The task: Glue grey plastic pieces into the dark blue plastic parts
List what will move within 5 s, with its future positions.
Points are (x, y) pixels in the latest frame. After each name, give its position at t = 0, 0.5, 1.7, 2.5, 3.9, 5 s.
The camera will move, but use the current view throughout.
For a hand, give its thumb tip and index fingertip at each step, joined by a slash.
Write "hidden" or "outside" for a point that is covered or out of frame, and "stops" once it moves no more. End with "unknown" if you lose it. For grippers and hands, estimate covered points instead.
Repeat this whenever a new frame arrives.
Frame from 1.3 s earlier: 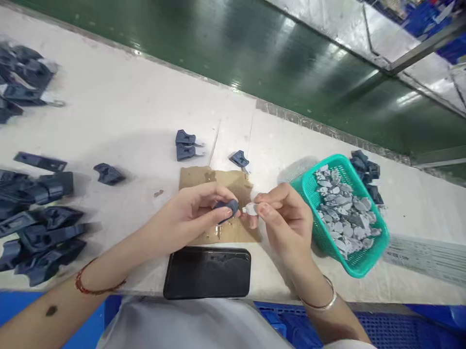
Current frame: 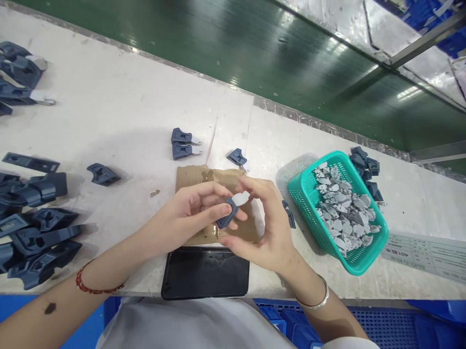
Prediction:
dark blue plastic part: (227, 213) (230, 224) (259, 180) stops
small grey plastic piece: (240, 199) (239, 206) (263, 170) (263, 170) (263, 170) hidden
dark blue plastic part: (103, 174) (103, 174) (134, 167) (165, 154) (198, 181) (212, 204)
small grey plastic piece: hidden hidden hidden hidden (228, 204) (243, 199)
left hand: (239, 206)/(237, 208) (243, 213)/(235, 221) (142, 168)/(146, 161) (176, 157)/(171, 142) (212, 181)/(216, 178) (220, 189)/(225, 208)
right hand: (218, 234)/(232, 187) (221, 222)/(227, 203) (315, 190)/(308, 178) (308, 193)/(299, 192) (228, 206)/(228, 208) (250, 197)/(248, 196)

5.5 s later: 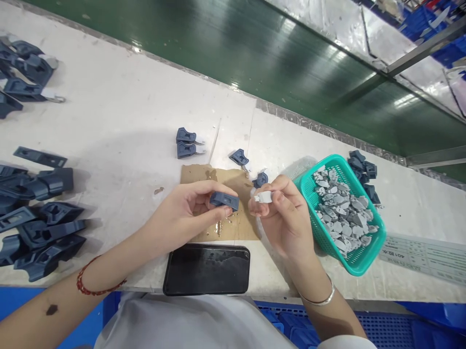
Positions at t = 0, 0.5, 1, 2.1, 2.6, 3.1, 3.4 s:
dark blue plastic part: (224, 201) (227, 204) (228, 210) (225, 207) (235, 220) stops
small grey plastic piece: (263, 197) (263, 205) (248, 207) (239, 204) (245, 202) stops
left hand: (237, 210)/(237, 202) (239, 208)/(243, 206) (239, 214)/(235, 226) (237, 209)/(229, 226) (248, 215)/(224, 231) (249, 220)/(218, 234) (248, 218)/(218, 232)
right hand: (271, 191)/(269, 196) (269, 197)/(265, 201) (254, 204)/(255, 204) (243, 205)/(241, 205) (226, 214)/(231, 189) (229, 218)/(234, 200) (233, 216)/(240, 208)

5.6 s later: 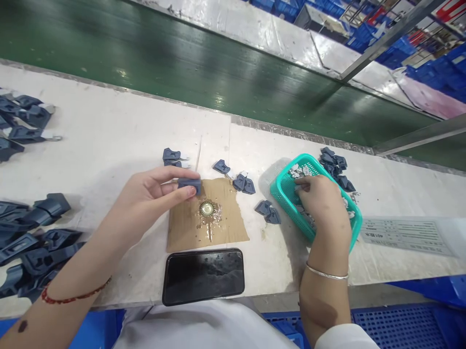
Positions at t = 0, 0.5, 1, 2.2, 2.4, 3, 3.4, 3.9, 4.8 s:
dark blue plastic part: (190, 186) (184, 190) (191, 191) (194, 189) (194, 188) (208, 206) (210, 208) (210, 211) (218, 218)
small grey plastic piece: hidden hidden (260, 183) (216, 203) (216, 203) (229, 198) (223, 202) (219, 205) (223, 205)
left hand: (203, 186)/(199, 179) (191, 176)/(198, 184) (201, 188)/(204, 189) (197, 186)/(202, 182) (197, 186)/(203, 183) (210, 210)/(213, 213) (212, 213)/(216, 215) (211, 214)/(214, 214) (219, 216)/(203, 234)
right hand: (303, 190)/(293, 183) (291, 181)/(292, 186) (260, 186)/(256, 176) (219, 205)/(214, 203) (218, 205)/(213, 204) (231, 198)/(234, 194) (225, 203)/(226, 200) (221, 209)/(220, 205) (213, 216)/(213, 202)

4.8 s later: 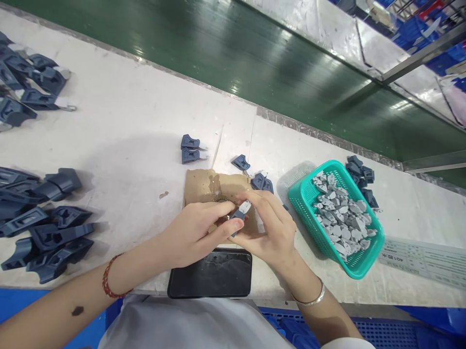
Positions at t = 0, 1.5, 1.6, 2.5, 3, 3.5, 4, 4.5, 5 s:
dark blue plastic part: (237, 219) (263, 179) stops
dark blue plastic part: hidden (131, 166) (178, 169) (210, 178) (212, 209) (210, 217) (196, 181) (202, 183) (205, 182)
small grey plastic piece: hidden hidden hidden (328, 174) (262, 208) (246, 223) (232, 207) (236, 203) (235, 202)
left hand: (240, 217)/(219, 233) (143, 177)/(127, 160) (189, 184)/(177, 160) (217, 179)/(213, 169) (240, 210)/(233, 220) (244, 219)/(230, 238) (207, 184)/(213, 171) (220, 186)/(214, 181) (222, 189)/(215, 182)
right hand: (231, 216)/(235, 202) (311, 190)/(313, 179) (310, 188)/(323, 170) (321, 177)/(321, 175) (253, 212)/(265, 214) (238, 230)/(238, 220) (230, 213)/(229, 208) (235, 207)/(232, 206) (234, 205)/(230, 205)

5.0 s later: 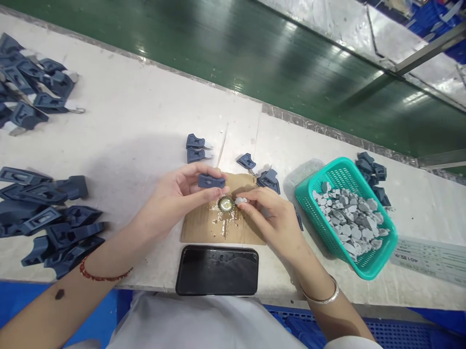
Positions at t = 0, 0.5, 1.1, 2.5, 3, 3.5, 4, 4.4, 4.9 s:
dark blue plastic part: (211, 181) (230, 200) (232, 203) (231, 203) (230, 206) (267, 166) (271, 135) stops
small grey plastic piece: (241, 201) (261, 201) (253, 204) (248, 203) (248, 205) (281, 172) (281, 136) stops
left hand: (229, 188)/(221, 181) (243, 207)/(239, 200) (246, 205)/(242, 196) (242, 208)/(242, 200) (236, 213)/(237, 206) (221, 191)/(229, 180) (194, 171)/(197, 161) (100, 181)/(59, 145) (108, 188)/(105, 173)
right hand: (240, 204)/(236, 203) (265, 200)/(258, 198) (257, 202)/(251, 207) (249, 209)/(247, 213) (249, 209)/(245, 210) (280, 178)/(277, 178) (318, 193)/(320, 181) (316, 194)/(314, 190) (325, 186)/(322, 179)

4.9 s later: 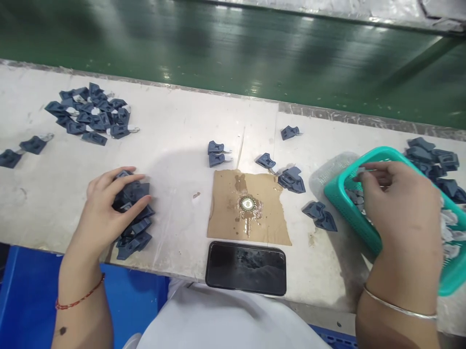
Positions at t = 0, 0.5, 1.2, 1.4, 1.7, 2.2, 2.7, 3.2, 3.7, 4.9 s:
dark blue plastic part: hidden hidden (148, 190) (155, 187) (213, 189) (239, 178) (240, 176) (233, 178) (237, 181) (258, 207)
small grey plastic piece: (360, 174) (338, 176) (290, 196) (285, 196) (286, 193) (275, 197) (249, 199) (260, 199) (262, 198) (271, 203)
left hand: (151, 191)/(149, 179) (154, 189)/(160, 190) (149, 187)/(151, 185) (162, 192)/(161, 182) (226, 197)/(218, 182) (248, 183)/(245, 172) (246, 180)/(244, 168) (234, 171)/(242, 166) (251, 187)/(235, 180) (252, 213)/(267, 210)
right hand: (362, 181)/(358, 173) (342, 177)/(336, 167) (279, 202)/(283, 188) (277, 202)/(279, 192) (277, 199)/(280, 189) (275, 191)/(275, 192) (253, 199)/(262, 212) (259, 192)/(266, 207) (261, 190)/(268, 203) (269, 185)/(285, 209)

